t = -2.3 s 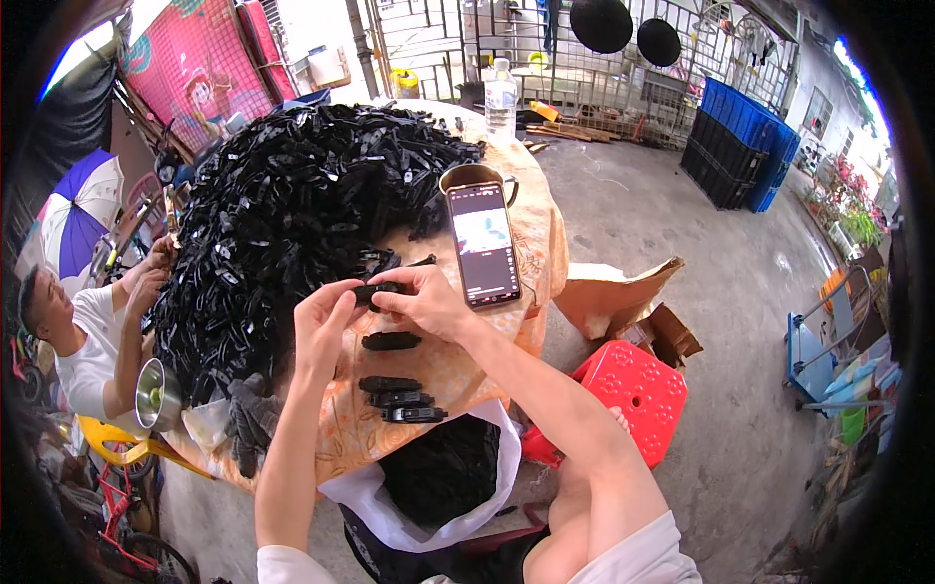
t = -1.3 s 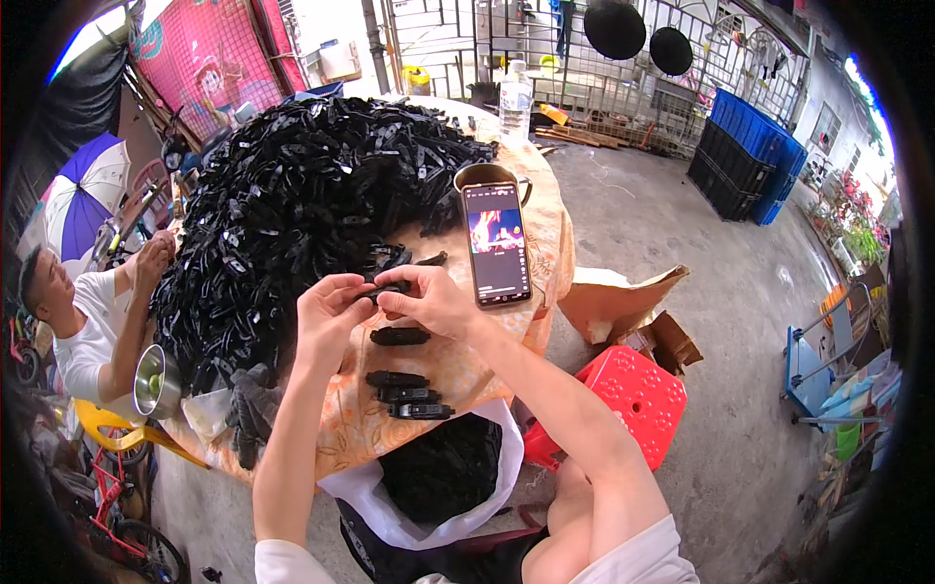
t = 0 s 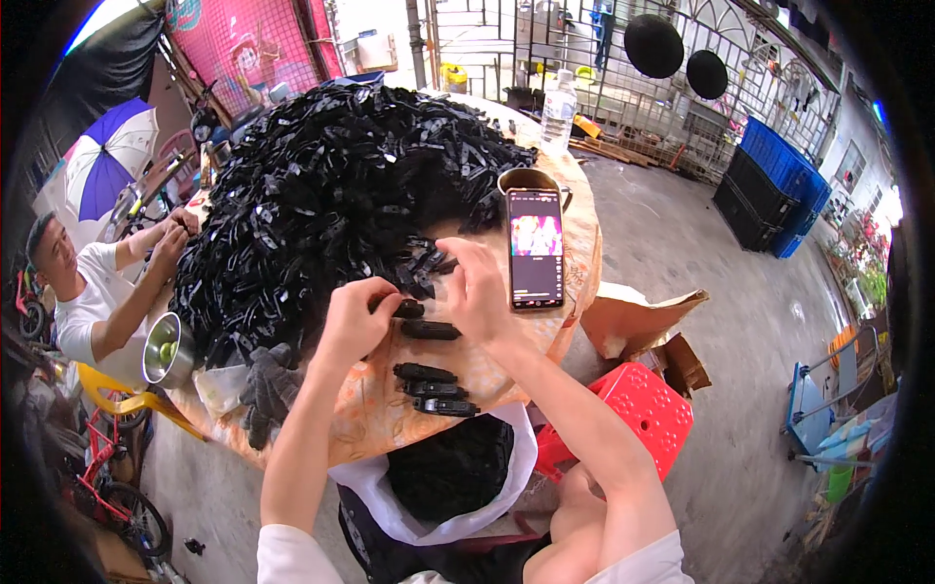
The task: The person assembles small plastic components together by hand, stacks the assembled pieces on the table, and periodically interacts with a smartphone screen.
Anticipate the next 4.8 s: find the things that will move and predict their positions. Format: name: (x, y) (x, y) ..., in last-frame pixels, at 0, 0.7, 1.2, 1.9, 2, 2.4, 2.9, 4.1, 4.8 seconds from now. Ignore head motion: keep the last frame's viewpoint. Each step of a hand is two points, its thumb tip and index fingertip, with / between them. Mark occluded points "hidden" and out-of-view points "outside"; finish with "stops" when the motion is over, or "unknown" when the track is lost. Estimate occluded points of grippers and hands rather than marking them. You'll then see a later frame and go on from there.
black plastic clip assembly: (405, 308) (418, 341) (428, 345) stops
black plastic clip assembly: (430, 330) (440, 344) (445, 350) stops
black plastic clip body: hidden hidden (405, 300) (404, 304) (399, 302) (404, 284) (416, 284) (405, 302) (413, 290)
black plastic clip lever: hidden hidden (424, 276) (442, 286) (440, 286) (431, 285) (426, 289) (409, 298) (415, 283)
left hand: (393, 297)/(395, 292) (409, 326)/(420, 321) (410, 311)/(412, 289) (407, 315)/(412, 297) (402, 310)/(404, 294) (399, 284)/(404, 274) (411, 291)/(415, 276) (417, 311)/(417, 287) (412, 294)/(404, 272)
right hand: (455, 267)/(441, 245) (446, 276)/(439, 260) (430, 281)/(427, 272) (437, 270)/(432, 265) (436, 271)/(430, 270) (440, 270)/(428, 270) (434, 285)/(424, 271) (425, 305)/(415, 284) (427, 299)/(421, 277)

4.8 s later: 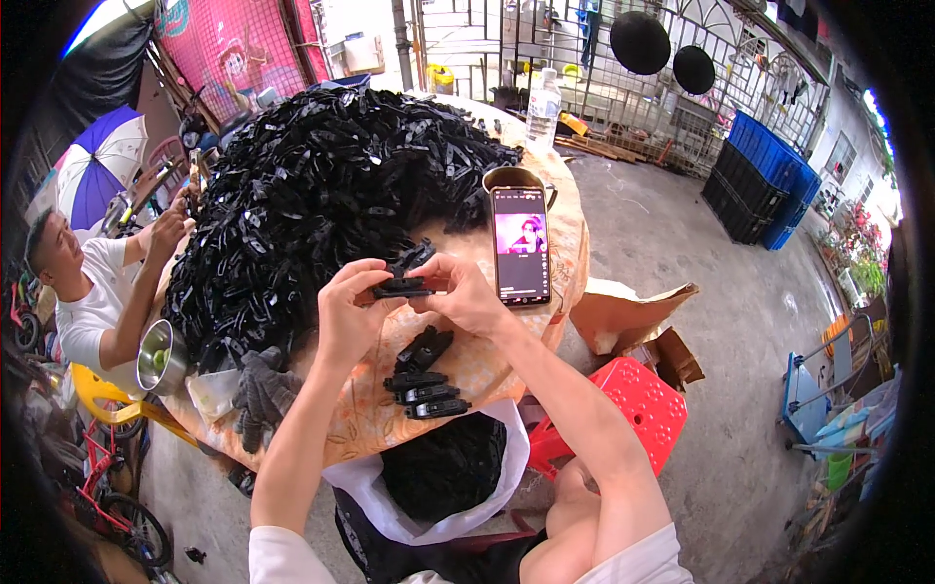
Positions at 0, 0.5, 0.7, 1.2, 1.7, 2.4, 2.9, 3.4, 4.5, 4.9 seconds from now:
black plastic clip body: (400, 291) (400, 292) (401, 294) (400, 297) (397, 293) (415, 326) (420, 329) stops
black plastic clip lever: (402, 283) (402, 286) (402, 288) (403, 291) (398, 287) (416, 323) hidden hidden hidden hidden
black plastic clip body: hidden hidden hidden hidden hidden hidden (333, 285) (316, 260) (335, 255) (349, 268)
black plastic clip lever: hidden hidden hidden hidden hidden hidden hidden hidden (383, 245) (407, 236)
left hand: (399, 294)/(391, 273) (397, 301)/(390, 285) (401, 302)/(393, 285) (401, 302)/(387, 292) (394, 297)/(384, 279) (366, 328)/(343, 319) (332, 291)/(333, 267) (308, 266)/(323, 246) (319, 250)/(326, 249) (343, 257)/(346, 251)
right hand: (414, 299)/(408, 277) (410, 300)/(412, 283) (410, 303)/(411, 284) (408, 303)/(412, 284) (409, 300)/(411, 288) (411, 306)/(406, 308) (404, 329)/(412, 327) (391, 278)/(385, 268) (382, 247)/(379, 239) (402, 231)/(394, 226)

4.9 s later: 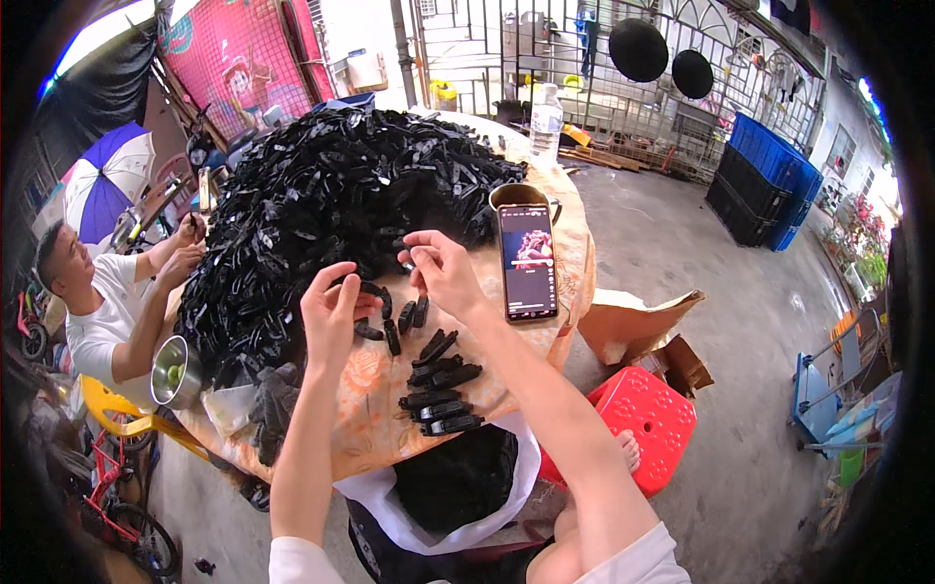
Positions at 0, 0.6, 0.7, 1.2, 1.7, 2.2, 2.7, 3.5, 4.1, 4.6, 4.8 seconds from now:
black plastic clip body: (361, 286) (389, 298) (393, 299) (391, 296) (387, 294) (386, 294) (385, 295) (396, 292) (393, 292) (364, 293) (359, 298)
black plastic clip lever: (416, 254) (412, 274) (401, 281) (391, 286) (379, 284) (379, 287) (377, 288) (393, 286) (391, 288) (366, 291) (362, 295)
left hand: (355, 275)/(358, 269) (384, 294)/(384, 286) (385, 292)/(385, 285) (381, 290)/(384, 288) (383, 291)/(386, 289) (383, 289)/(383, 279) (386, 291)/(386, 280) (388, 291)/(381, 273) (386, 293)/(377, 284) (343, 273)/(350, 273) (341, 274)/(353, 272)
right hand: (412, 249)/(404, 244) (409, 282)/(403, 259) (400, 288)/(396, 267) (399, 288)/(387, 273) (402, 292)/(391, 280) (399, 291)/(394, 278) (402, 289)/(394, 279) (397, 304)/(393, 277) (393, 306)/(387, 285) (408, 332)/(423, 352) (401, 537)/(448, 499)

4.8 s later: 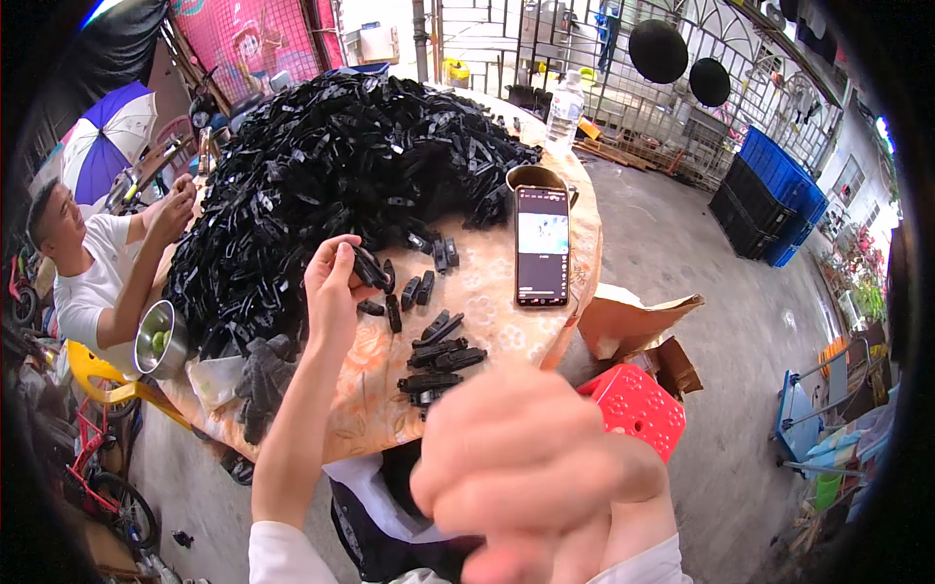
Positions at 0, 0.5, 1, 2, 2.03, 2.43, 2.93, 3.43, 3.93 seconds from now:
black plastic clip body: (367, 267) (383, 262) (413, 271) (420, 330) (419, 330) (425, 339) stops
black plastic clip lever: (370, 264) (385, 258) (413, 269) (421, 327) (420, 327) hidden hidden hidden hidden
black plastic clip body: hidden hidden hidden (401, 291) (400, 291) (413, 285) (417, 280) (417, 273) (422, 293)
black plastic clip lever: hidden hidden hidden (455, 251) (455, 251) (452, 250) (466, 244) (438, 256) (436, 271)
left hand: (349, 240)/(362, 239) (360, 237)/(368, 239) (400, 262)/(398, 255) (406, 303)/(401, 283) (405, 302)/(401, 282) (409, 300)/(405, 285) (411, 293)/(409, 276) (410, 284)/(414, 264) (434, 304)/(423, 276)
right hand: (425, 541)/(475, 497) (484, 557)/(503, 526) (417, 291)/(416, 278) (433, 335)/(436, 320) (434, 337)/(438, 323) (447, 264)/(449, 253) (465, 250)/(462, 236) (444, 260)/(438, 247) (443, 277)/(449, 265)

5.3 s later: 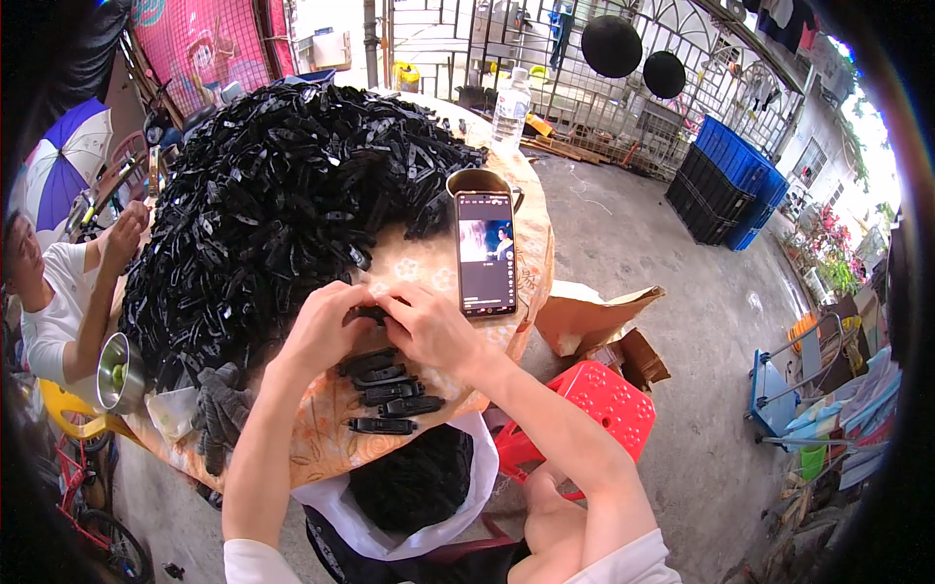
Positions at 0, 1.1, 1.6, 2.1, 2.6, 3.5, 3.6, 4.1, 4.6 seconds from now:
black plastic clip body: (365, 314) (379, 316) (380, 314) (384, 313) (389, 313) (378, 309) (379, 308) (376, 341) (375, 340)
black plastic clip lever: (371, 311) (381, 311) (382, 309) (386, 308) (392, 310) (380, 304) (380, 304) (376, 338) hidden
left hand: (365, 325)/(372, 299) (368, 314)/(373, 302) (369, 313)/(375, 302) (373, 312)/(379, 301) (370, 316)/(377, 300) (370, 320)/(374, 290) (370, 318)/(375, 290) (306, 270)/(306, 259) (257, 250)/(264, 235)
right hand: (389, 326)/(380, 302) (404, 319)/(384, 300) (398, 317)/(385, 299) (398, 319)/(392, 307) (398, 318)/(391, 301) (382, 324)/(378, 292) (383, 324)/(380, 293) (381, 337)/(384, 334) (371, 299)/(354, 271)

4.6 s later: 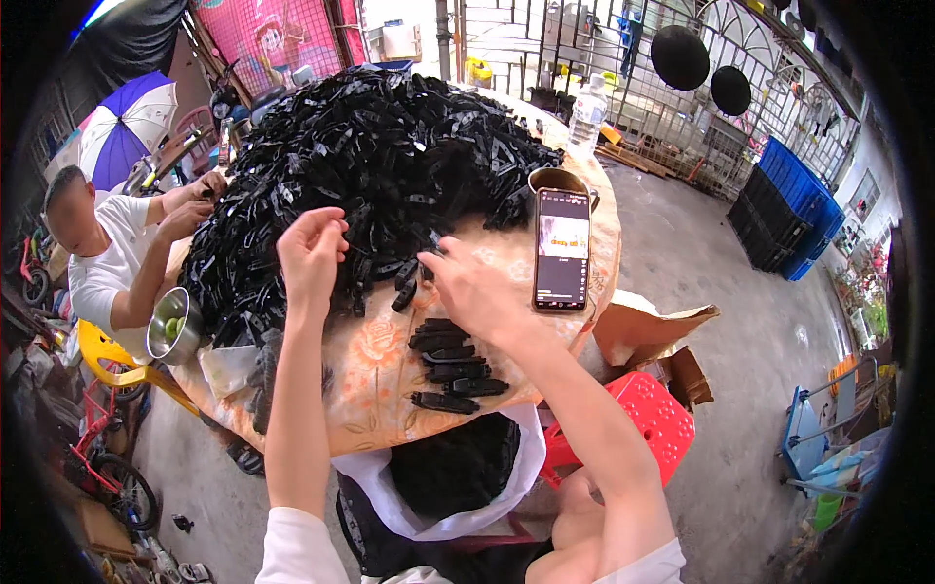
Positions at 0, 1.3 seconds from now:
left hand: (334, 223)/(343, 210) (375, 248)/(371, 238)

